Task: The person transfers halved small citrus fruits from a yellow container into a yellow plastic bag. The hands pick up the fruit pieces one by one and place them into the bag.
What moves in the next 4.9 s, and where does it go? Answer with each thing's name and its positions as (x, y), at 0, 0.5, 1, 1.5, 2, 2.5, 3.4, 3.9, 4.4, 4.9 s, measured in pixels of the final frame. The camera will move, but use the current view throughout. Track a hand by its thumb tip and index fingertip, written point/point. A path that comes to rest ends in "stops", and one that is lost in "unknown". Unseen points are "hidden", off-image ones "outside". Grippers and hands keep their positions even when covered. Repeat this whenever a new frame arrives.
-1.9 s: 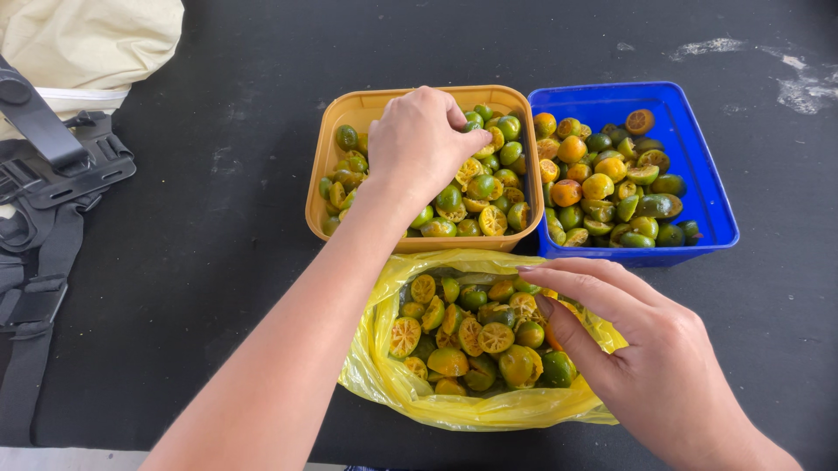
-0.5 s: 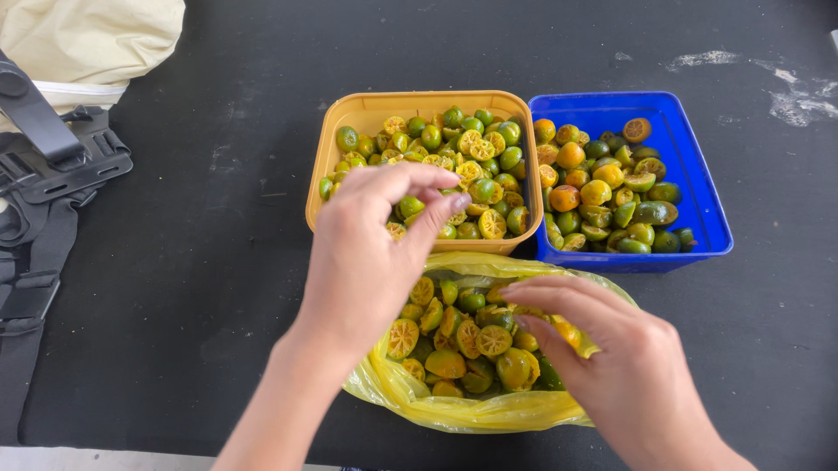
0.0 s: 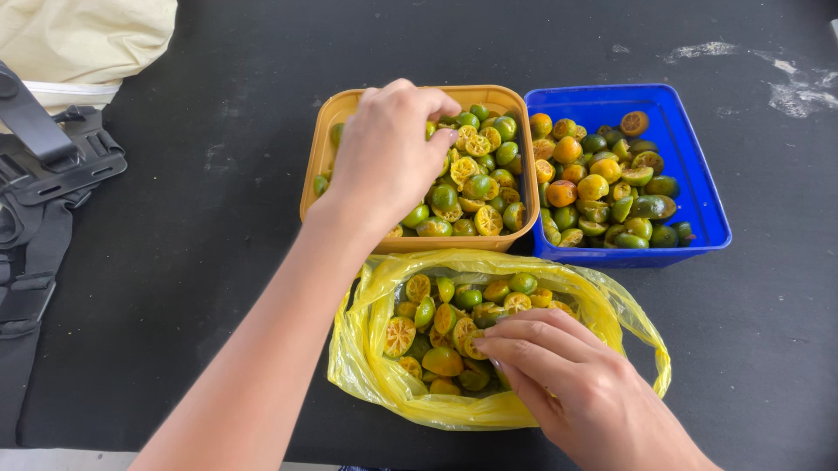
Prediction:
green-orange citrus half: hidden hidden (475, 129) (575, 234) (551, 276) (493, 306) stops
yellow-green citrus half: hidden hidden hidden hidden hidden hidden (449, 140) (539, 250) (481, 330) (487, 350)
left hand: (450, 135)/(449, 112) (468, 140)/(453, 136) (482, 133)/(466, 119) (577, 249)/(566, 219) (463, 221)/(463, 186) (392, 170)/(390, 140) (455, 146)/(439, 132) (527, 257)/(517, 230) (427, 180)/(405, 153) (432, 193)/(401, 172)
right hand: (504, 372)/(487, 344) (534, 333)/(521, 306) (558, 320)/(549, 285) (645, 249)/(593, 245) (548, 299)/(552, 265) (498, 327)/(495, 295) (554, 276)/(548, 246) (565, 268)/(544, 244) (499, 341)/(498, 315) (488, 368)/(487, 346)

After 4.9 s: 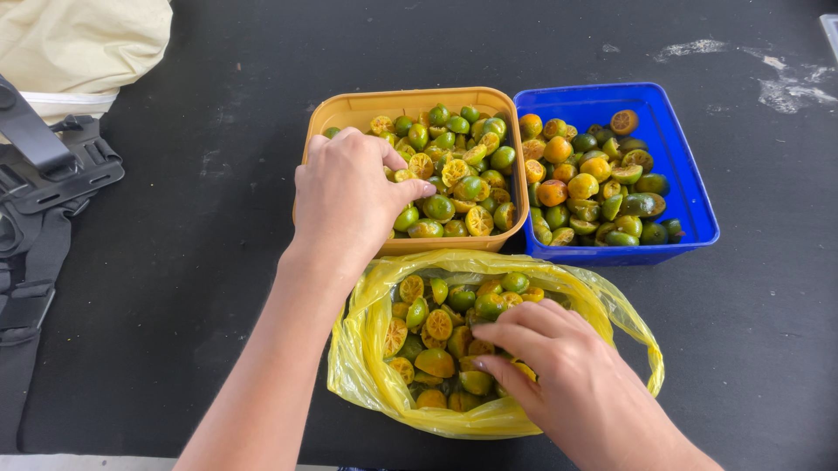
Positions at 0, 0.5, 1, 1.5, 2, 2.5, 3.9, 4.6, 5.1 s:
green citrus half with yellow pulp: (420, 165) (412, 166) (541, 268) (492, 315) (491, 343) stops
yellowish citrus half: hidden hidden hidden hidden hidden hidden (521, 311) (501, 316) (501, 316)
olive-green citrus half: hidden hidden (403, 214) (403, 214) (403, 214) (403, 214) (403, 214) (400, 203) (491, 253)
left hand: (426, 192)/(396, 171) (410, 166)/(400, 155) (530, 279)/(521, 243) (393, 197)/(378, 171) (400, 208)/(381, 194) (391, 217)/(377, 196) (373, 228)/(353, 195) (405, 224)/(391, 193) (492, 282)/(468, 242)
right hand: (483, 365)/(482, 343) (523, 292)/(519, 269) (556, 277)/(535, 260) (505, 329)/(497, 302) (497, 351)/(495, 317) (511, 323)/(504, 288) (506, 325)/(503, 285) (495, 331)/(498, 293) (552, 271)/(534, 238)

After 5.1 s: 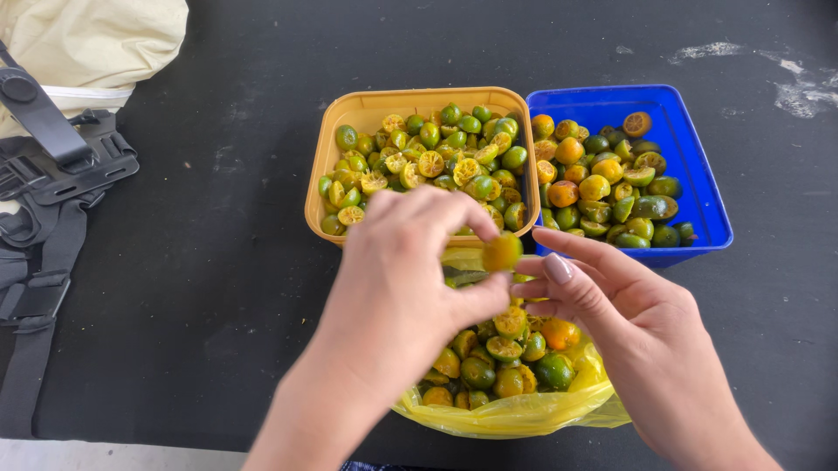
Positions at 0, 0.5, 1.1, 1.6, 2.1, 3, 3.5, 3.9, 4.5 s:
olive-green citrus half: (501, 253) (523, 308) (497, 328) (489, 330) stops
green-orange citrus half: (429, 164) (429, 164) (429, 163) (452, 153) (553, 236) hidden hidden hidden hidden
citrus half with orange pulp: hidden hidden hidden hidden (374, 178) (374, 178) (371, 182) (387, 187) (524, 296)
left hand: (502, 283)/(478, 242) (439, 234)/(438, 201) (430, 181)/(422, 147) (456, 159)/(443, 141) (547, 251)/(550, 218) (326, 148)/(324, 133) (379, 209)/(364, 172) (399, 217)/(375, 174) (560, 360)/(537, 279)
right hand: (561, 272)/(542, 240) (513, 329)/(524, 291) (497, 343)/(497, 319) (539, 296)/(536, 266) (611, 244)/(570, 236) (510, 338)/(488, 289) (511, 336)/(502, 275) (521, 318)/(517, 265) (544, 305)/(533, 272)

